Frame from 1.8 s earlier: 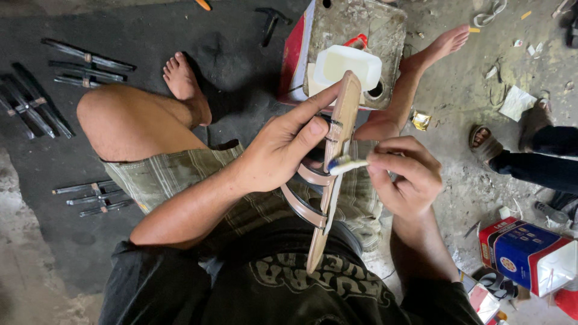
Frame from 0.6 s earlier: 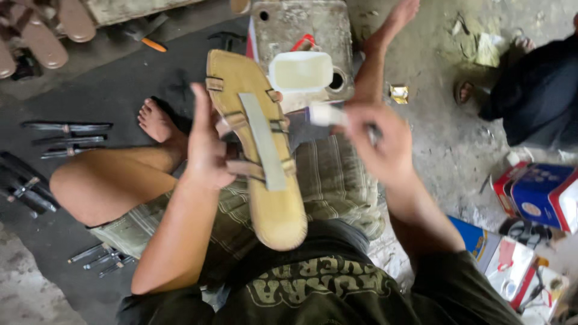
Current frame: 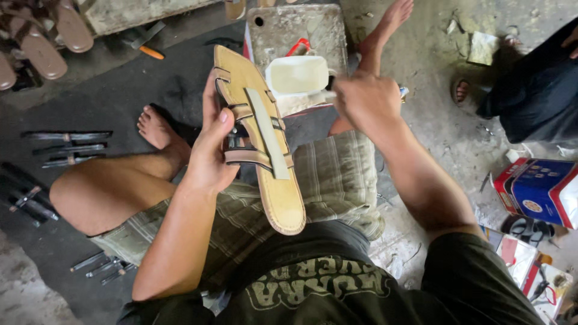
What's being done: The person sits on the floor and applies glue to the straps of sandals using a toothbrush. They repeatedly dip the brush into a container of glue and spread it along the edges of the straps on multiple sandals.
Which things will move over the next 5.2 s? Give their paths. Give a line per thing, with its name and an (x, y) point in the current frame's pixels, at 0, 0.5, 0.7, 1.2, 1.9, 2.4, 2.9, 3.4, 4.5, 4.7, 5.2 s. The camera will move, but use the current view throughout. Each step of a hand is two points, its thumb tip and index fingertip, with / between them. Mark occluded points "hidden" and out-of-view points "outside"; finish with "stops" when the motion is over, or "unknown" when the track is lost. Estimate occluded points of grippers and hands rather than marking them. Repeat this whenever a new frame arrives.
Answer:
tan strappy sandal: (258, 140) (287, 167) (288, 169) (287, 166) (271, 143) (261, 140) (263, 140) (259, 132) (231, 87) (221, 88) (249, 108)
glue toothbrush: (329, 95) (316, 142) (316, 139) (325, 145) (324, 160) (330, 177) (329, 176) (330, 175) (309, 57) (318, 67) (334, 102)
left hand: (227, 114)/(225, 72) (273, 152)/(256, 92) (277, 153)/(261, 93) (277, 151)/(258, 93) (274, 162)/(227, 98) (263, 165)/(204, 102) (262, 160)/(207, 96) (256, 151)/(202, 92) (259, 124)/(212, 73) (250, 115)/(206, 72) (264, 135)/(232, 96)
right hand: (339, 94)/(341, 92) (324, 141)/(325, 135) (324, 138)/(324, 133) (335, 142)/(337, 138) (329, 154)/(331, 149) (332, 172)/(336, 166) (336, 171)/(338, 166) (338, 172)/(340, 166) (318, 77)/(317, 67) (311, 71)/(304, 62) (345, 113)/(340, 104)

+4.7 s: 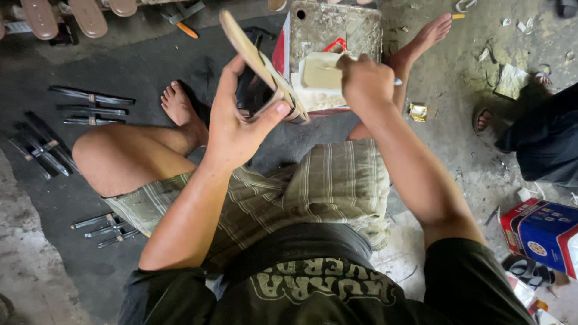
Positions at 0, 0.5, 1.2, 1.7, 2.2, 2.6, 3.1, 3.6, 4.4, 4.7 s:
tan strappy sandal: (265, 74) (289, 98) (304, 99) (308, 108) (326, 139) (323, 151) (315, 155) (314, 152) (314, 149) (311, 145)
glue toothbrush: (354, 72) (369, 107) (337, 157) (339, 162) (353, 107) (354, 120) (352, 140) (354, 156) (351, 157) (351, 174)
left hand: (288, 105)/(253, 56) (297, 128)/(276, 84) (307, 139)/(304, 137) (310, 143)/(300, 105) (320, 173)/(321, 115) (320, 175)/(318, 107) (318, 170)/(309, 96) (310, 161)/(304, 93) (311, 156)/(301, 94) (309, 155)/(297, 94)
right hand: (346, 74)/(341, 65) (378, 120)/(374, 111) (344, 164)/(344, 155) (343, 164)/(345, 157) (360, 122)/(365, 109) (358, 129)/(363, 118) (355, 141)/(359, 136) (362, 153)/(366, 148) (354, 159)/(360, 155) (353, 171)/(360, 164)

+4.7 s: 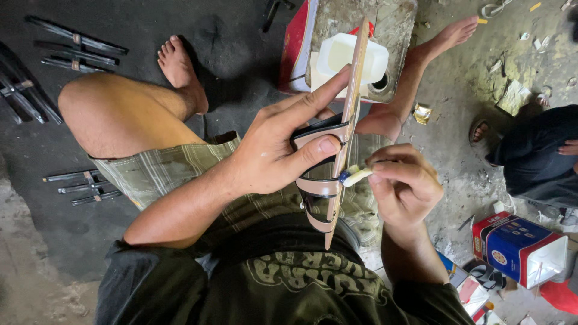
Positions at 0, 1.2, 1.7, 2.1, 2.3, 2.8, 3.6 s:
tan strappy sandal: (340, 137) (329, 127) (327, 127) (332, 128) (334, 128) (335, 130) (347, 142)
glue toothbrush: (367, 172) (364, 184) (359, 190) (361, 182) (364, 175) (379, 128) (448, 67)
left hand: (337, 148)/(334, 77) (326, 120)/(314, 55) (322, 113)/(312, 51) (328, 124)/(317, 59) (331, 126)/(322, 60) (325, 123)/(320, 65) (315, 126)/(337, 84)
right hand: (369, 169)/(379, 163) (366, 182)/(373, 177) (364, 187)/(370, 183) (368, 180)/(373, 174) (371, 174)/(376, 169) (382, 147)/(384, 138) (403, 117)/(395, 89)

